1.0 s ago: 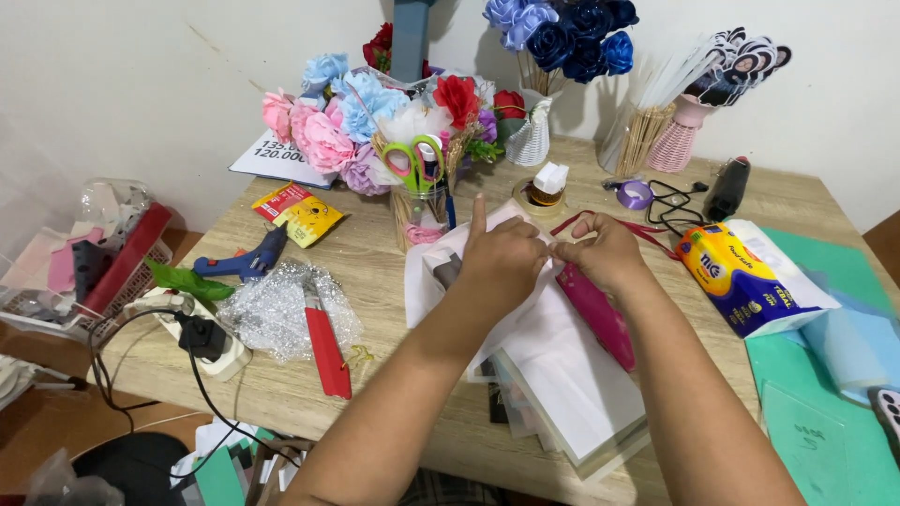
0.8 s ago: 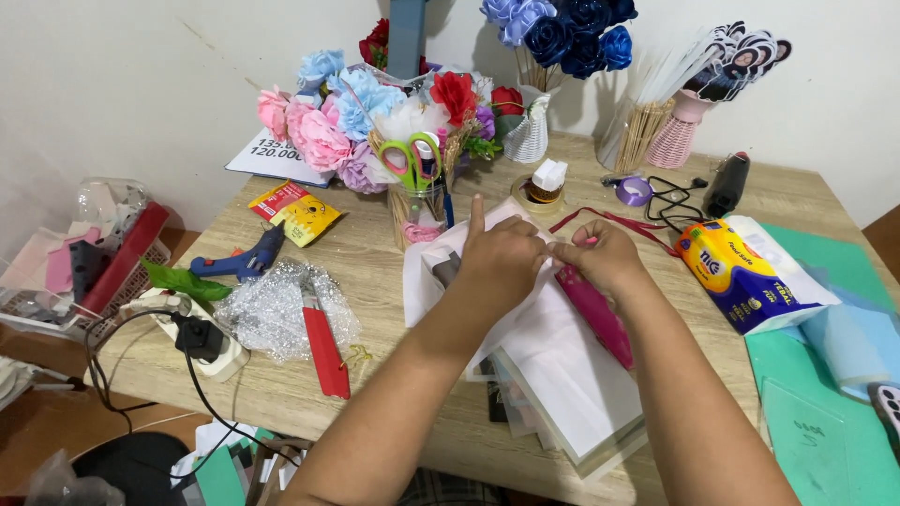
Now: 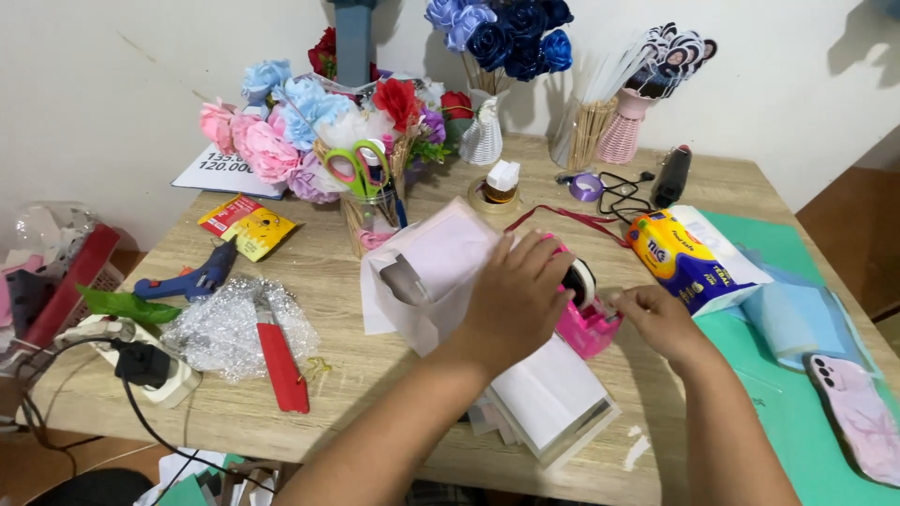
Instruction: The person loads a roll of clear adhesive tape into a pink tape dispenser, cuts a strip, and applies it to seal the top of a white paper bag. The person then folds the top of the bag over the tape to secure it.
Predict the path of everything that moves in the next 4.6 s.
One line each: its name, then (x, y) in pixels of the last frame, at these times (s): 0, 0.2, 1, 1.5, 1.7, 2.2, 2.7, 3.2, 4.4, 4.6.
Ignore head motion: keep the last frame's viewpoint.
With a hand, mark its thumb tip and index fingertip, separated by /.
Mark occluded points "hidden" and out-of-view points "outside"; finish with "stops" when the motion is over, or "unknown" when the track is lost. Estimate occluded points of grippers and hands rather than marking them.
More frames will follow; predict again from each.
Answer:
white paper-wrapped box: (439, 274) (439, 274) (439, 274) (439, 274) (439, 274) (439, 274) (452, 273) (449, 267) (446, 268) (420, 283)
pink tape dispenser: (577, 302) (569, 296) (598, 303) (611, 304) (610, 305) (614, 301) (603, 300) stops
left hand: (567, 294)/(570, 254) (586, 341)/(564, 252) (618, 359)/(599, 256) (626, 357)/(616, 255) (626, 357)/(616, 256) (633, 359)/(613, 262) (449, 333)/(430, 264) (436, 313)/(417, 250) (418, 316)/(417, 286) (389, 342)/(384, 310)
right hand: (614, 292)/(615, 304) (594, 299)/(595, 314) (640, 324)/(639, 337) (649, 338)/(643, 354) (638, 337)/(629, 348) (654, 354)/(650, 365) (589, 313)/(590, 303) (450, 356)/(462, 348) (478, 294)/(517, 281) (508, 298)/(528, 286)

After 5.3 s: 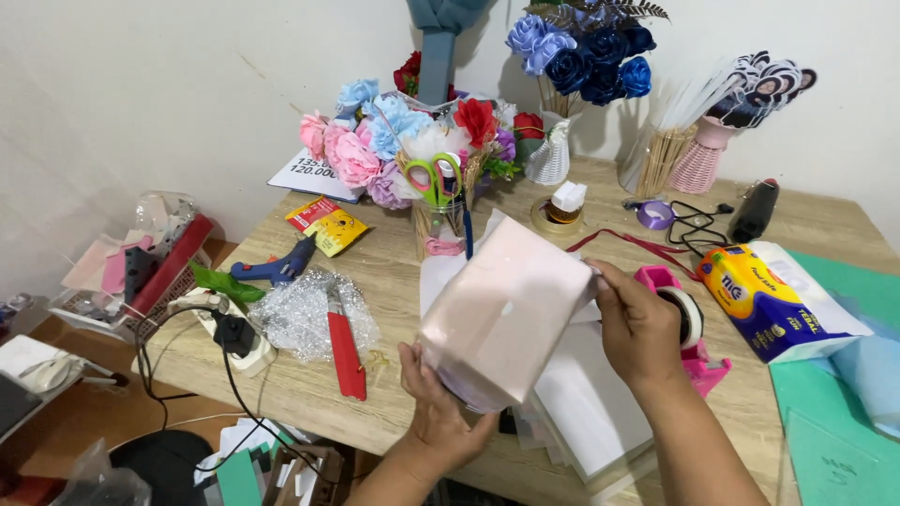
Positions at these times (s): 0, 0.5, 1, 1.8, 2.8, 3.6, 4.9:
white paper-wrapped box: (506, 312) (533, 330) (525, 324) (521, 325) stops
pink tape dispenser: (679, 326) (679, 326) (679, 326) (679, 326) (685, 350) (680, 306) (705, 309)
left hand: (495, 406)/(419, 374) (517, 414)/(457, 339) (599, 406)/(644, 315) (617, 351)/(606, 346) (604, 333)/(627, 317) (611, 338)/(619, 321) (610, 339)/(620, 322)
right hand: (602, 287)/(594, 263) (622, 346)/(630, 319) (596, 392)/(624, 350) (587, 384)/(593, 381) (735, 359)/(731, 365) (718, 319)/(725, 327) (719, 347)/(714, 359)

